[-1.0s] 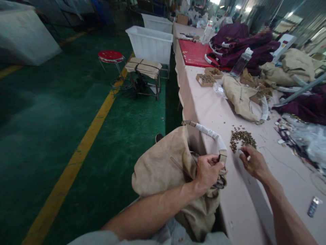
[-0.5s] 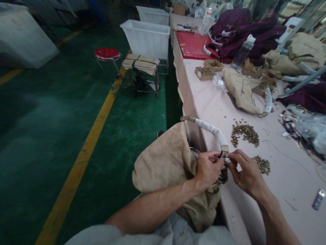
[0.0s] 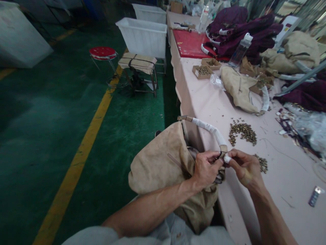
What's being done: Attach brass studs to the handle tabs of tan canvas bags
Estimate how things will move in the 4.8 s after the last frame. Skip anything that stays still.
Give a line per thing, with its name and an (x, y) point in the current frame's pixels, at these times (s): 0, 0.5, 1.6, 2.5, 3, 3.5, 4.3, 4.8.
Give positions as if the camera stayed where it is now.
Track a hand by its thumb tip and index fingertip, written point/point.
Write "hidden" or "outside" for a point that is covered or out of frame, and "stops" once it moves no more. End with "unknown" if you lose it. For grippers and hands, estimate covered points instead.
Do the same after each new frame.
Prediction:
tan canvas bag with white-wrapped handle: (171, 170) (172, 169) (180, 187) (191, 184) hidden hidden (176, 167) (178, 167)
small brass stud cap: hidden hidden hidden hidden hidden (254, 166) (242, 171) (242, 172)
left hand: (224, 160)/(226, 160) (226, 162)/(227, 159) (197, 163)/(201, 162) (231, 167)/(223, 167) unknown
right hand: (227, 159)/(227, 160) (224, 157)/(228, 158) (220, 170)/(214, 158) (233, 181)/(234, 164) (256, 166)/(255, 166) (253, 168)/(254, 171) (247, 177)/(248, 180) (247, 179)/(243, 174)

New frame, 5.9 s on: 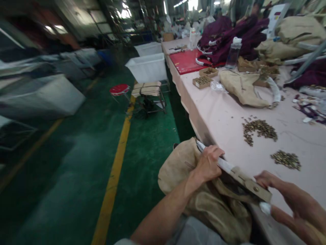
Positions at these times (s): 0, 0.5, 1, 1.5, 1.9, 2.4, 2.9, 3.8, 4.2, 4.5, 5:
tan canvas bag with white-wrapped handle: (204, 194) (196, 198) (207, 198) (214, 202) (217, 193) (184, 168) (195, 193) (210, 188) (210, 186) (211, 192) (213, 194)
left hand: (218, 163)/(224, 156) (217, 141)/(225, 137) (223, 150)/(225, 149) (227, 174)/(226, 175) (232, 169)/(229, 170) (224, 166)/(221, 167) (236, 171)/(227, 173) (227, 161)/(226, 159) (228, 164)/(229, 161) (233, 167)/(231, 160) (232, 169)/(233, 169)
right hand: (265, 207)/(258, 191) (245, 198)/(240, 172) (295, 159)/(289, 143) (255, 161)/(266, 172) (254, 146)/(253, 145) (242, 140)/(247, 146) (239, 138)/(239, 136) (235, 158)/(229, 159) (234, 158)/(235, 161) (238, 160)/(237, 157) (249, 171)/(245, 172)

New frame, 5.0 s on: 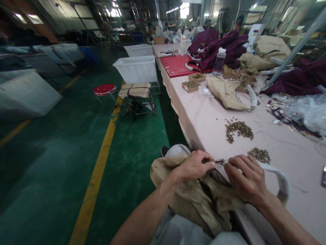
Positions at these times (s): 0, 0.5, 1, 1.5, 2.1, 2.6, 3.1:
tan canvas bag with white-wrapped handle: (196, 193) (195, 191) (198, 192) (199, 195) (201, 196) stops
small brass stud cap: hidden hidden hidden (274, 162) (228, 169) (226, 169) hidden
left hand: (214, 168)/(215, 168) (220, 174)/(216, 171) (218, 179)/(219, 176) (219, 174)/(218, 174) (222, 177)/(224, 176) stops
right hand: (229, 168)/(225, 170) (232, 185)/(227, 180) (270, 160)/(268, 161) (273, 166)/(273, 168) (231, 172)/(231, 173) (231, 173)/(231, 174) (230, 172)/(227, 168)

